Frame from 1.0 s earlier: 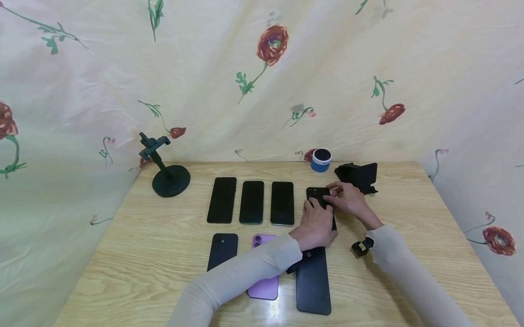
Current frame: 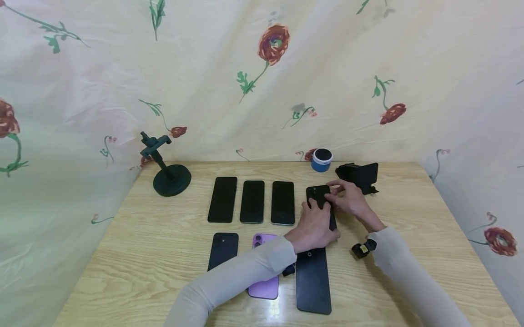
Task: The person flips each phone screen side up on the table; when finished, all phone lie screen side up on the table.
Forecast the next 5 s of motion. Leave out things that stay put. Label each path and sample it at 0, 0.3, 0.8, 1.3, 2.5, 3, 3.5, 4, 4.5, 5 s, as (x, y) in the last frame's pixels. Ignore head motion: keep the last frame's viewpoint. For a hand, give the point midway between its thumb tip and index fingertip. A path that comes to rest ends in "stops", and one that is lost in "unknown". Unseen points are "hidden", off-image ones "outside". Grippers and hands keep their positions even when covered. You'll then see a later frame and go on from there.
left hand: (342, 217) (342, 212) (338, 208) (334, 206) (316, 206) (314, 207) (314, 209) (315, 210) (318, 205) (309, 209)
right hand: (336, 189) (336, 187) (336, 184) (330, 192) (329, 197) (329, 197) (332, 198) (333, 198) (334, 197) (326, 200)

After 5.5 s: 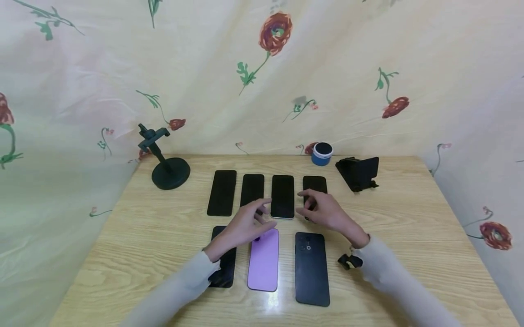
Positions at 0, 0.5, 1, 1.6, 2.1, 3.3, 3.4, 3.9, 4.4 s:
left hand: (282, 212) (258, 222) (245, 232) (238, 247) (239, 259) stops
right hand: (307, 202) (286, 210) (263, 221) (248, 229) (244, 233) (242, 235) (242, 236) (245, 234) (247, 231)

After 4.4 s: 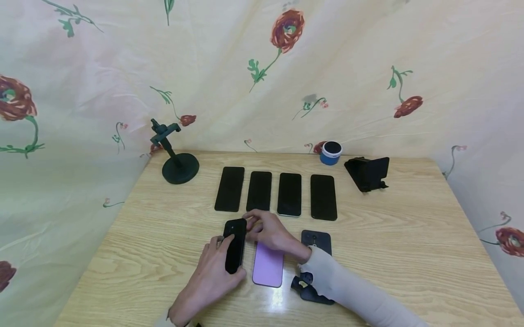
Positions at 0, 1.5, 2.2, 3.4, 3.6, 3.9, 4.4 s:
left hand: (246, 251) (240, 237) (232, 238) (233, 238) (233, 237) (234, 238) (242, 231)
right hand: (253, 227) (252, 226) (252, 226) (254, 225) (255, 225) (257, 227) (266, 226)

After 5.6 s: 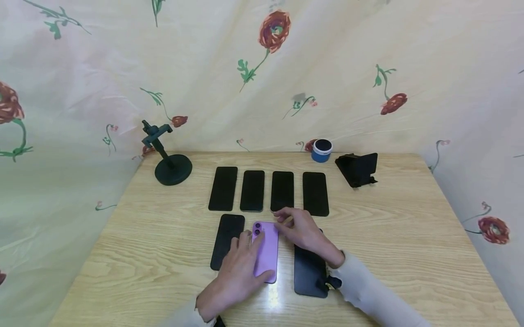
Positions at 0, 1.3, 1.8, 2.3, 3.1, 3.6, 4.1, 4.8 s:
left hand: (277, 253) (286, 261) (285, 259) (286, 254) (283, 249) (279, 247) (274, 244) (266, 238)

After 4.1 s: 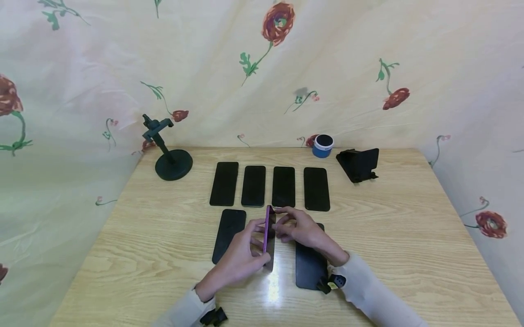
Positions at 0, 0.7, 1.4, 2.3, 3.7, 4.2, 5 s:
left hand: (276, 238) (268, 233) (265, 236) (267, 240) (299, 246) (319, 257) (334, 271)
right hand: (283, 219) (284, 223) (285, 224) (286, 225) (312, 221) (326, 222) (330, 227)

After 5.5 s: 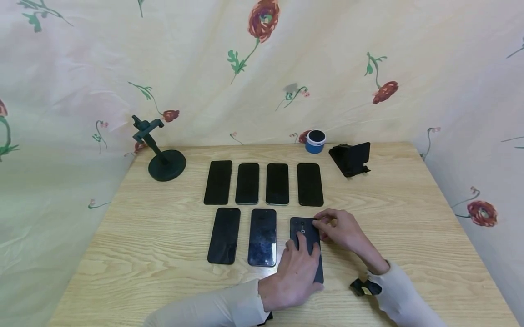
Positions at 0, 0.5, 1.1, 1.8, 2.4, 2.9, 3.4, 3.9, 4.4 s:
large dark gray smartphone: (306, 251) (306, 251) (307, 249) (310, 245) (310, 242) (305, 240) (304, 238) stops
left hand: (330, 265) (329, 263) (331, 262) (332, 254) (325, 248) (317, 238) (308, 233) (301, 233) (299, 234)

